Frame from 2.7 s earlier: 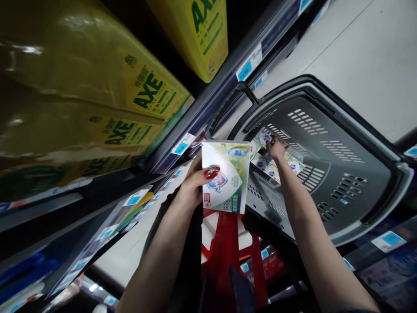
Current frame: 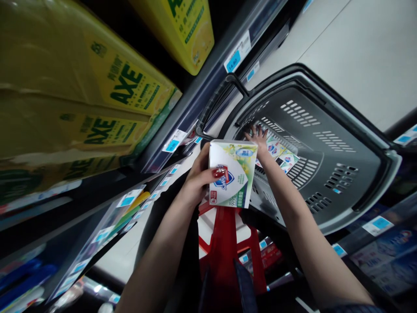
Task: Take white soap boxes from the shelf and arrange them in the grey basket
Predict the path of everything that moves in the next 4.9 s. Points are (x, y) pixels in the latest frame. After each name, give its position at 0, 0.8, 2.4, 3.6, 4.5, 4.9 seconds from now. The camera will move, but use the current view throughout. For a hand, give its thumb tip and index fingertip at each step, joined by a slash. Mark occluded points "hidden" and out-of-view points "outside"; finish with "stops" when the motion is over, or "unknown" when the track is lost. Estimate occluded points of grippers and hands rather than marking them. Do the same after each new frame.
white and green soap box: (231, 174) (315, 253) hidden (278, 168) stops
white and green soap box: hidden (268, 209) (250, 186) (252, 188) stops
left hand: (221, 170)/(224, 149) (294, 219)/(277, 186) (266, 180)/(249, 167) (270, 183)/(252, 167) stops
right hand: (243, 143)/(245, 135) (316, 241)/(309, 208) unknown

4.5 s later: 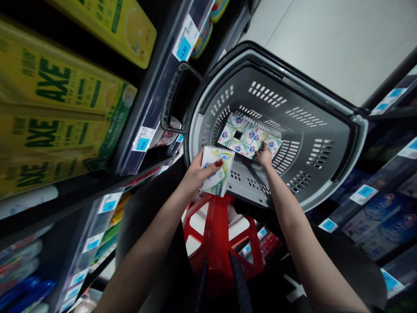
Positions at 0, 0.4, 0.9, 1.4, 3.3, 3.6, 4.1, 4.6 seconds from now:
white and green soap box: (216, 170) (219, 169) (236, 196) (258, 175) (279, 135) (274, 131) (267, 135) (264, 137)
left hand: (225, 160)/(219, 153) (225, 162)/(220, 152) (238, 202)/(243, 169) (236, 196)/(239, 159) (223, 181)/(227, 169) stops
right hand: (257, 153)/(262, 142) (258, 149)/(267, 141) (247, 196)/(247, 182) (264, 188)/(262, 172) (274, 136)/(283, 134) (268, 138)/(277, 128) (269, 141)/(271, 131) (267, 141)/(267, 132)

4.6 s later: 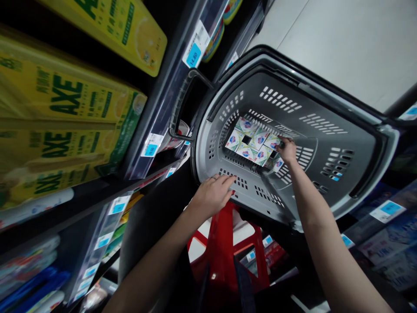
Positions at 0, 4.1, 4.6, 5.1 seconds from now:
white and green soap box: (274, 143) (296, 186) stops
right hand: (277, 147)/(278, 137) outside unknown

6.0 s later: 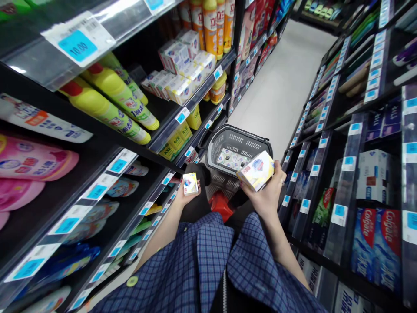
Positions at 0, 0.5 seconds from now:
white and yellow soap box: (257, 171) (266, 177)
right hand: (241, 182)/(277, 158) (257, 188)/(282, 169)

